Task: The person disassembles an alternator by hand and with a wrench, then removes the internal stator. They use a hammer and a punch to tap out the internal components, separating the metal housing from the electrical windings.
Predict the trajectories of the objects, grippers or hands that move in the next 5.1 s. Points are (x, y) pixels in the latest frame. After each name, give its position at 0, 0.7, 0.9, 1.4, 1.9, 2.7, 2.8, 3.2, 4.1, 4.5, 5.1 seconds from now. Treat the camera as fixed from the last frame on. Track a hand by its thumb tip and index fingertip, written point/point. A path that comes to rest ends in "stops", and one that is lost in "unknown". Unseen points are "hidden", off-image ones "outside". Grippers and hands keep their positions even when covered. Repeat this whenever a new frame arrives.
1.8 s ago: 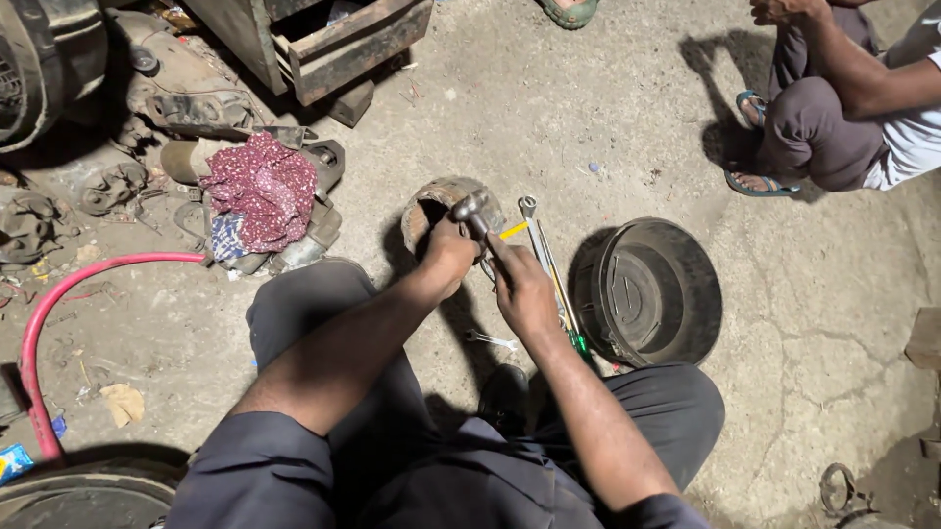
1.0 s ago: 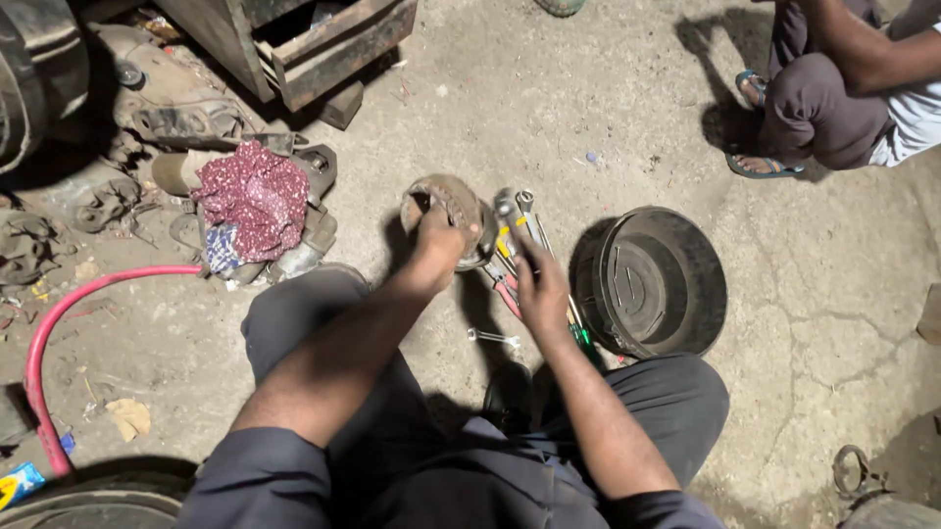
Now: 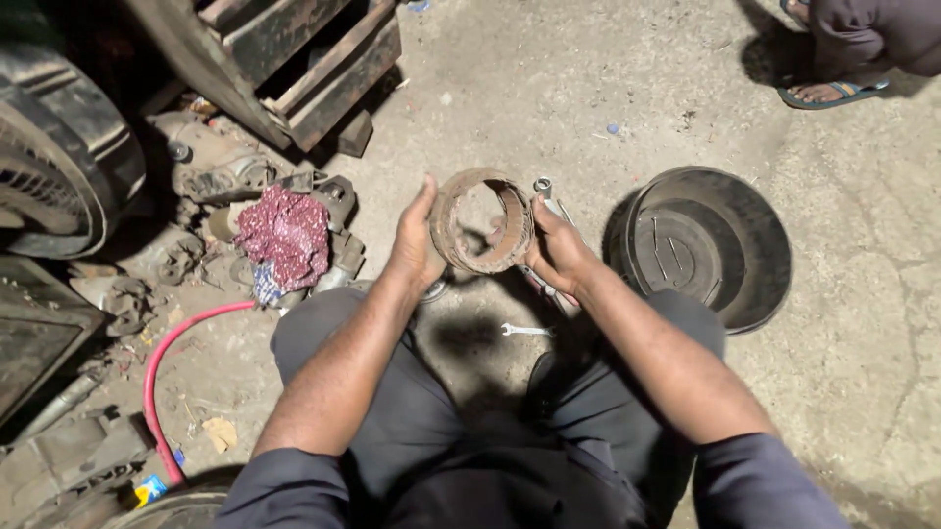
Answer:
stator ring with copper windings: (481, 220) (477, 223) (483, 225) (504, 220) (506, 229) (505, 233) (509, 229) (517, 219) (518, 233) (516, 235) (515, 227)
left hand: (424, 179)/(464, 187) (421, 200)/(447, 205) (425, 197)/(449, 200) (462, 211)/(458, 191) (468, 216)/(459, 196) (510, 237)/(502, 240) (501, 230)/(497, 229) (508, 242)/(509, 223) (503, 261)/(506, 248) (496, 248)/(504, 248) (462, 207)/(474, 213)
right hand: (544, 197)/(508, 208) (532, 193)/(510, 186) (538, 187)/(518, 194) (548, 195)/(525, 198) (542, 204)/(522, 202) (548, 203)/(523, 203) (549, 205)/(524, 203) (561, 202)/(538, 195) (556, 209)/(535, 204) (551, 211)/(534, 207) (556, 206)/(549, 207)

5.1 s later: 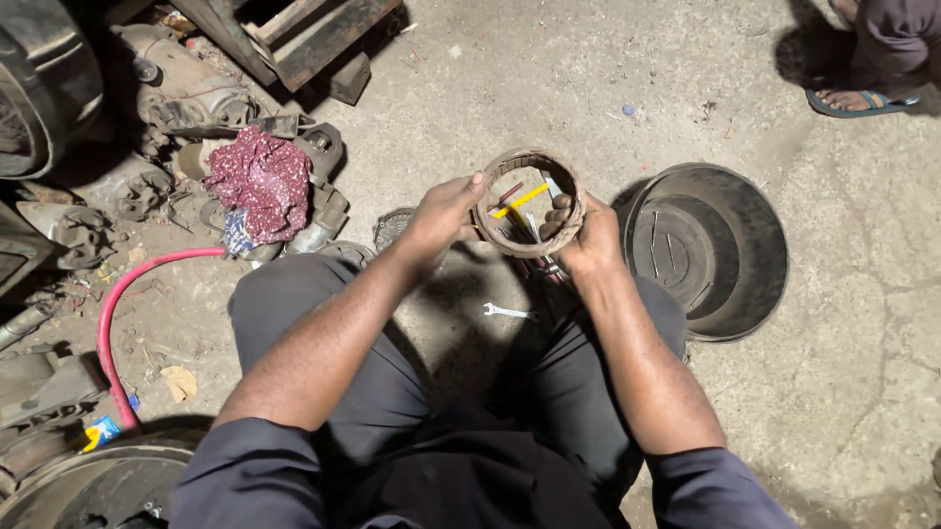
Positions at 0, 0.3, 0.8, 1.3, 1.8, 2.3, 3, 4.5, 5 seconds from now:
stator ring with copper windings: (529, 203) (536, 202) (539, 207) (545, 207) (548, 212) (544, 208) (540, 205) (457, 190) (457, 190)
perforated alternator rear housing: (396, 232) (396, 232) (396, 232) (396, 232) (396, 232) (396, 232) (396, 232) (422, 226) (423, 256)
left hand: (478, 174)/(488, 181) (485, 176)/(490, 193) (498, 185)/(487, 198) (504, 199)/(495, 194) (513, 208)/(494, 193) (497, 184)/(491, 181) (494, 183)/(493, 179) (467, 248)/(436, 218) (461, 270)/(434, 244)
right hand: (575, 186)/(567, 186) (572, 196)/(561, 183) (574, 191)/(546, 177) (585, 185)/(564, 178) (603, 178)/(573, 178) (587, 183)/(551, 172) (588, 182)/(550, 172) (583, 211)/(577, 203) (562, 217)/(561, 214)

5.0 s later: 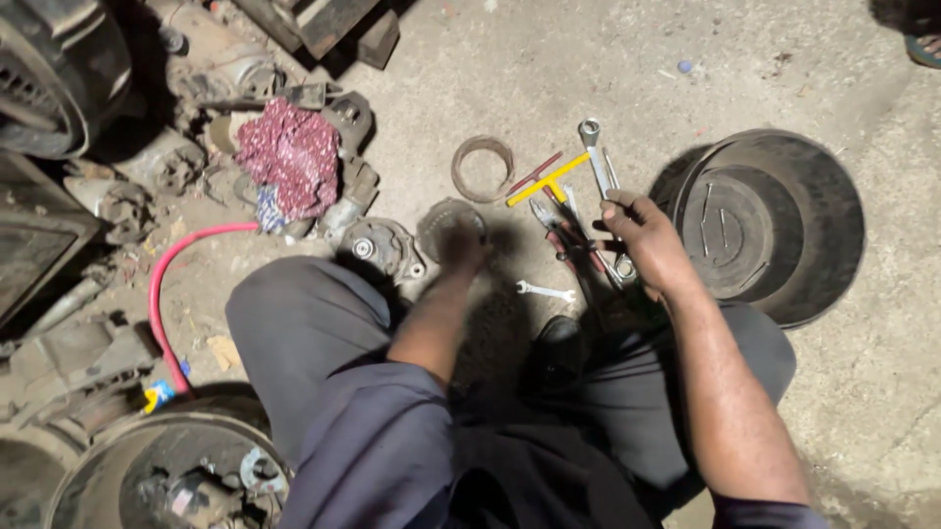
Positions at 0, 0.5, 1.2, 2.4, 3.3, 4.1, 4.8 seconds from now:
perforated alternator rear housing: (451, 232) (464, 236) (469, 235) (477, 244) (498, 262) (500, 252) (599, 165)
left hand: (492, 245)/(463, 217) (492, 254)/(473, 229) (487, 243)/(480, 239) (451, 201)/(449, 199) (477, 230)/(467, 237) (528, 285)/(504, 218) (549, 197)/(535, 90)
right hand: (608, 208)/(606, 201) (609, 207)/(606, 198) (615, 220)/(607, 212) (604, 221)/(607, 207) (608, 218)/(611, 199) (606, 224)/(609, 206) (652, 168)/(629, 147)

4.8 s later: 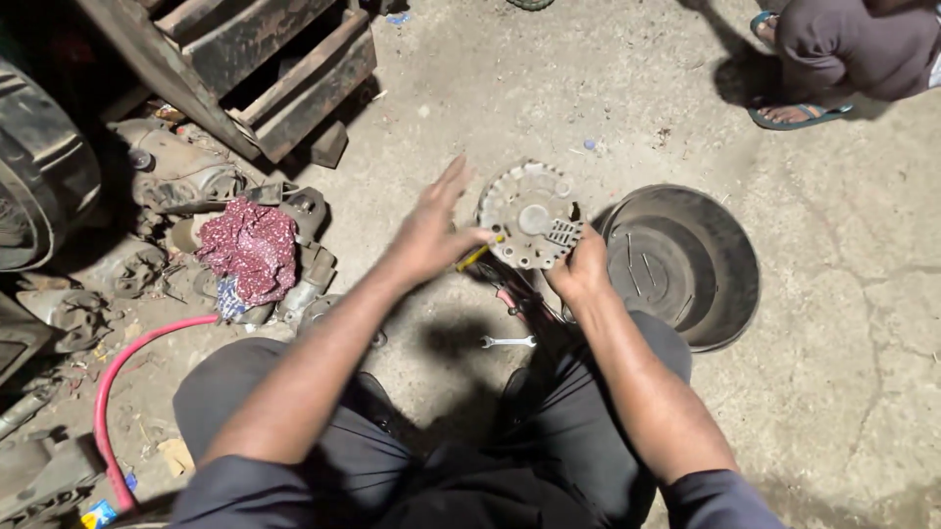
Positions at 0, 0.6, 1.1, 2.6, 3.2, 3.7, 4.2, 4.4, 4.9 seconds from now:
perforated alternator rear housing: (529, 216) (514, 215) (494, 211) (491, 239) (497, 258) (504, 255) (525, 257) (526, 261) (481, 297)
alternator front housing with rotor: (326, 316) (326, 316) (326, 316) (326, 316) (326, 316) (362, 338) (409, 326) (431, 325) (439, 341)
left hand: (488, 238)/(464, 165) (451, 229)/(447, 205) (444, 209)/(436, 201) (431, 204)/(423, 192) (276, 258)/(239, 244) (361, 333)/(341, 320) (408, 311)/(389, 307) (438, 317)/(423, 306) (430, 321)/(445, 248)
right hand: (569, 213)/(548, 200) (563, 221)/(536, 207) (543, 226)/(524, 223) (510, 246)/(496, 244) (520, 263)/(531, 239) (528, 261)/(543, 241) (545, 263)/(556, 246) (545, 262)/(560, 244) (523, 253)/(484, 271)

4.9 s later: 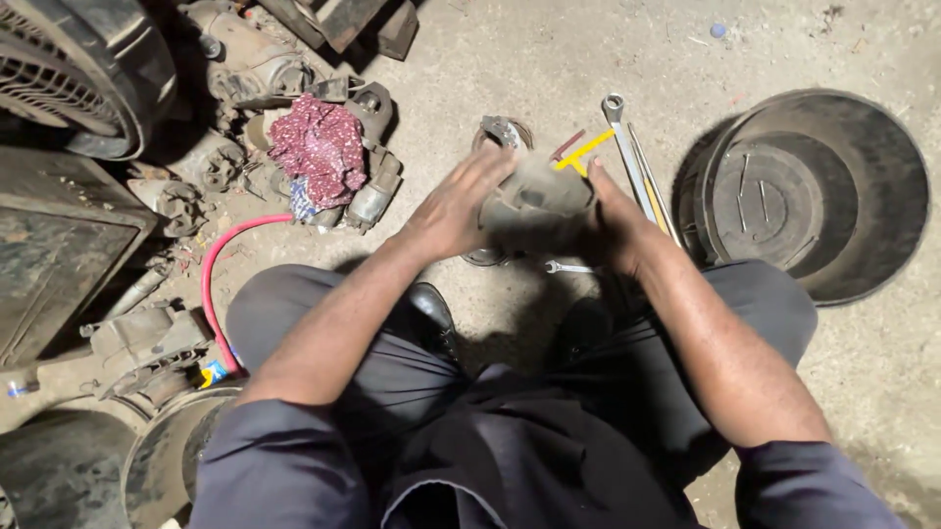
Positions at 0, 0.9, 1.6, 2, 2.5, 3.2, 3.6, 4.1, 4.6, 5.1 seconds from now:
ball-peen hammer: hidden (604, 245) (604, 245) (604, 245) (604, 245) (604, 245) (604, 245) (604, 245) (596, 232) (516, 176)
perforated alternator rear housing: (537, 209) (477, 234) (475, 229) (482, 224) (478, 214) (478, 207) (475, 214) (476, 220) (475, 212) (477, 201)
left hand: (479, 231)/(499, 150) (460, 201)/(447, 211) (465, 198)/(442, 217) (470, 181)/(461, 212) (470, 175)/(454, 187) (470, 168)/(455, 178) (468, 172)/(453, 185) (460, 172)/(449, 188) (448, 175)/(450, 201) (442, 167)/(445, 196)
right hand: (592, 158)/(543, 178) (504, 213)/(492, 237) (507, 216)/(498, 224) (507, 202)/(501, 206) (508, 179)/(503, 190) (504, 185)/(507, 196) (504, 180)/(502, 201) (528, 196)/(527, 203) (582, 237)/(602, 228) (519, 189)/(523, 177)

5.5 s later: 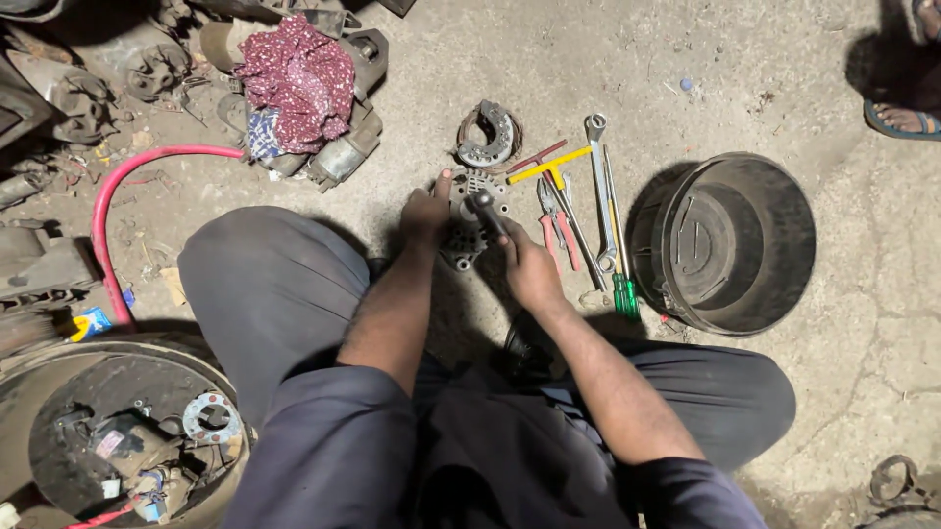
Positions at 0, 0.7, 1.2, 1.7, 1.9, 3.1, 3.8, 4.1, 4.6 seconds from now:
ball-peen hammer: (490, 216) (493, 209) (486, 219) (497, 208) (485, 203) (489, 220) (488, 220) (476, 222) (515, 216)
left hand: (446, 173)/(425, 199) (440, 177)/(430, 190) (448, 179)/(431, 188) (434, 187)/(431, 172) (435, 191)/(431, 172) (438, 179)/(430, 195) (434, 172)/(423, 190) stops
right hand: (502, 239)/(503, 220) (503, 232)/(505, 212) (503, 246)/(502, 226) (509, 230)/(510, 212) (504, 224)/(504, 202) (504, 244)/(505, 222) (506, 251)/(506, 230) (484, 259)/(493, 223) (523, 242)/(525, 224)

